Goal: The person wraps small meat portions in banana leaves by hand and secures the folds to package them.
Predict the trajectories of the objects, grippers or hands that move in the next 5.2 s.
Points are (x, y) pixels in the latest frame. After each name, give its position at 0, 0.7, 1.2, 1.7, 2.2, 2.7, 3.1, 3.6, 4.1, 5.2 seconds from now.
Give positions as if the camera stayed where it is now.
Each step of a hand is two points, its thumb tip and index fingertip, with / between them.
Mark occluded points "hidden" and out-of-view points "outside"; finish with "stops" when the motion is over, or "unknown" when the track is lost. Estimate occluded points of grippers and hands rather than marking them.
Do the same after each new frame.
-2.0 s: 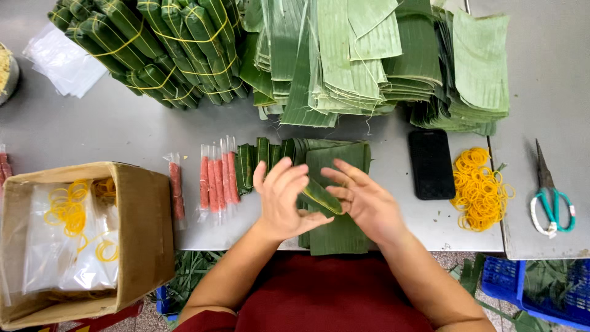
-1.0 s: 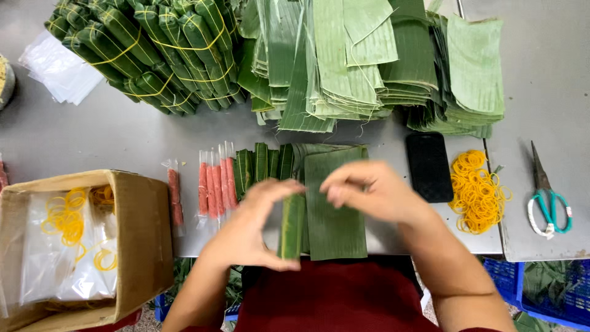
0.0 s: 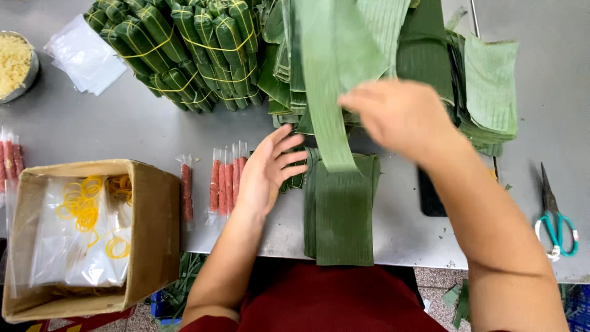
banana leaf wrapper: (334, 78) (286, 157) (364, 199) (369, 150) (342, 223) (347, 230) (351, 220) (386, 196) (348, 193) (342, 184)
pink meat stick in plastic: (187, 191) (187, 191) (187, 191) (187, 191) (187, 191) (187, 191) (187, 191) (187, 191) (187, 191) (317, 217)
left hand: (269, 140)/(288, 126) (293, 163)/(290, 145) (357, 218)/(360, 200) (354, 211)/(362, 192) (313, 177)/(340, 185) (351, 218)/(353, 212) (352, 198)/(356, 196) (328, 213)/(310, 228) (226, 290)/(208, 286) (306, 209)/(310, 201)
right hand: (364, 110)/(345, 101) (345, 199)/(338, 181) (368, 225)/(358, 192) (381, 181)/(379, 156) (351, 255)/(331, 229) (367, 202)/(368, 194) (377, 193)/(370, 177) (416, 184)/(414, 179) (356, 226)/(348, 223) (333, 221)/(335, 199)

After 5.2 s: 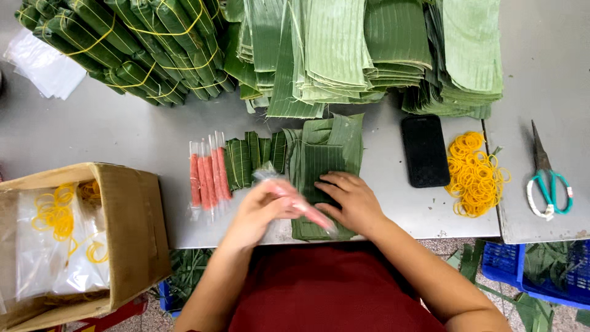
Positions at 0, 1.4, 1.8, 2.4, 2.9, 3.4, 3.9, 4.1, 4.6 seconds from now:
banana leaf wrapper: (324, 168) (334, 161) (339, 157) (339, 157) (339, 157) (336, 161) (340, 165) (340, 171) (339, 147)
pink meat stick in plastic: (300, 205) (333, 144) (335, 168) (332, 180) (337, 176) (336, 173) hidden hidden hidden
left hand: (287, 199)/(291, 190) (324, 187)/(333, 171) (322, 171)/(326, 164) (321, 170)/(329, 167) (315, 172)/(316, 175) (331, 185)/(325, 170) (332, 178)/(334, 165) (335, 176)/(332, 166) (338, 152)/(334, 146)
right hand: (319, 207)/(319, 184) (352, 156)/(346, 155) (359, 181)/(346, 185) (353, 192)/(342, 183) (364, 177)/(359, 188) (344, 185)/(345, 171) (347, 181)/(346, 165) (346, 179)/(347, 167) (348, 158)/(344, 150)

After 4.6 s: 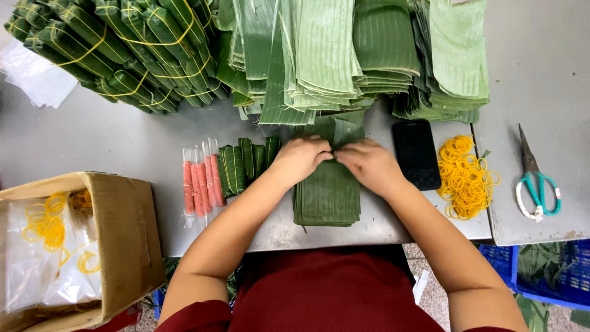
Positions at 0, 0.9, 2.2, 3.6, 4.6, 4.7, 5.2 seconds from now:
banana leaf wrapper: (333, 152) (331, 172) (330, 158) (338, 206) (336, 216) (336, 217) (352, 221)
left hand: (332, 158)/(328, 151) (325, 179)/(326, 167) (326, 170)/(325, 153) (335, 222)/(340, 170) (324, 211)/(355, 217) (329, 220)/(344, 190) (340, 222)/(363, 198)
right hand: (342, 163)/(338, 155) (336, 183)/(339, 168) (334, 170)/(337, 152) (340, 240)/(343, 186) (325, 220)/(324, 203) (327, 228)/(327, 205) (366, 213)/(356, 203)

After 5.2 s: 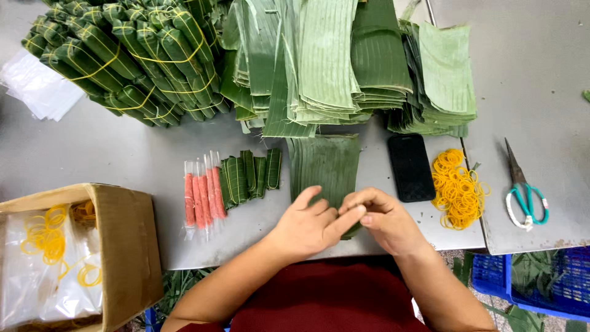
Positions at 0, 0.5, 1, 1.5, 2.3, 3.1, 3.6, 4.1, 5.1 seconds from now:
banana leaf wrapper: (350, 227) (352, 220) (344, 218) (327, 208) (284, 170) (333, 217) (282, 188) (268, 156) (265, 159)
banana leaf wrapper: hidden hidden hidden (328, 55) (328, 55) (328, 55) (328, 55) (328, 53) (306, 231)
yellow rubber band: hidden hidden (475, 171) (348, 202) (316, 202) (325, 226) hidden hidden hidden
left hand: (338, 228)/(361, 204) (353, 251)/(352, 190) (343, 252)/(339, 185) (321, 246)/(342, 180) (305, 198)/(288, 152) (339, 254)/(334, 182) (276, 213)/(278, 164) (282, 200)/(280, 176) (308, 194)/(319, 194)
right hand: (364, 218)/(354, 209) (406, 186)/(395, 181) (475, 178)/(481, 179) (355, 198)/(348, 200) (356, 262)/(346, 259) (345, 213)/(326, 195) (334, 166)/(331, 160) (341, 110)/(335, 85) (319, 258)/(309, 217)

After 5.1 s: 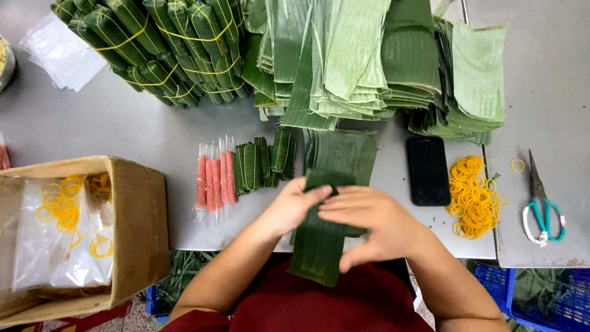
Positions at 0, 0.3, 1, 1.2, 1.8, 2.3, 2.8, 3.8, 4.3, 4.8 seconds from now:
pink meat stick in plastic: (202, 182) (202, 182) (205, 172) (241, 179) (341, 197) (343, 194) hidden hidden hidden hidden
banana leaf wrapper: (322, 226) (334, 230) (340, 177) (343, 179) (342, 179) (345, 179) (342, 186) (340, 177) (342, 184) (343, 190)
left hand: (326, 190)/(336, 191) (340, 235)/(338, 230) (201, 169)/(185, 148) (240, 171)/(233, 147) (322, 193)/(316, 196) (335, 215)/(336, 199) (339, 201)/(339, 191) (329, 233)/(336, 219) (330, 212)/(335, 204) (338, 194)/(338, 182)
right hand: (334, 253)/(328, 212) (344, 199)/(355, 202) (330, 216)/(323, 202) (334, 212)/(331, 186) (361, 200)/(370, 208) (352, 220)/(348, 199) (350, 204)/(350, 192) (348, 193)/(346, 174) (354, 229)/(348, 187) (348, 210)/(347, 192)

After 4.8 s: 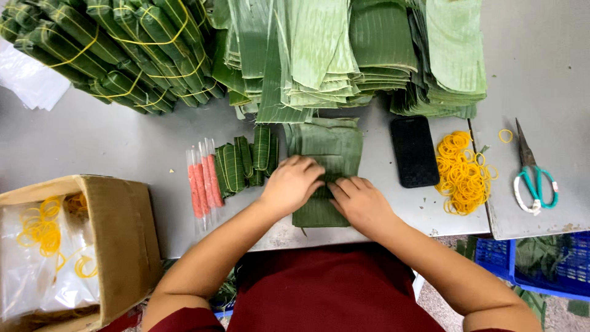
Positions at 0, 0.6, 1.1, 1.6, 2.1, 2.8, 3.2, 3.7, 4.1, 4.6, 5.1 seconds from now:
banana leaf wrapper: (326, 183) (326, 182) (329, 167) (327, 152) (327, 181) (318, 173) (318, 171) (327, 176) (321, 195) (325, 209) (325, 192)
left hand: (321, 187)/(320, 175) (322, 187)/(318, 181) (322, 178)/(323, 160) (321, 168)/(318, 147) (324, 190)/(327, 169) (301, 163)/(311, 158) (312, 182)/(319, 168) (318, 182)/(315, 156) (315, 205)/(314, 190) (317, 216)/(319, 204) (318, 203)/(318, 190)
right hand: (333, 202)/(331, 184) (331, 198)/(330, 184) (335, 180)/(332, 164) (334, 167)/(330, 146) (356, 171)/(344, 172) (348, 255)/(344, 234) (332, 196)/(341, 180) (331, 190)/(329, 172) (329, 205)/(325, 186) (326, 217)/(327, 202) (328, 203)/(330, 187)

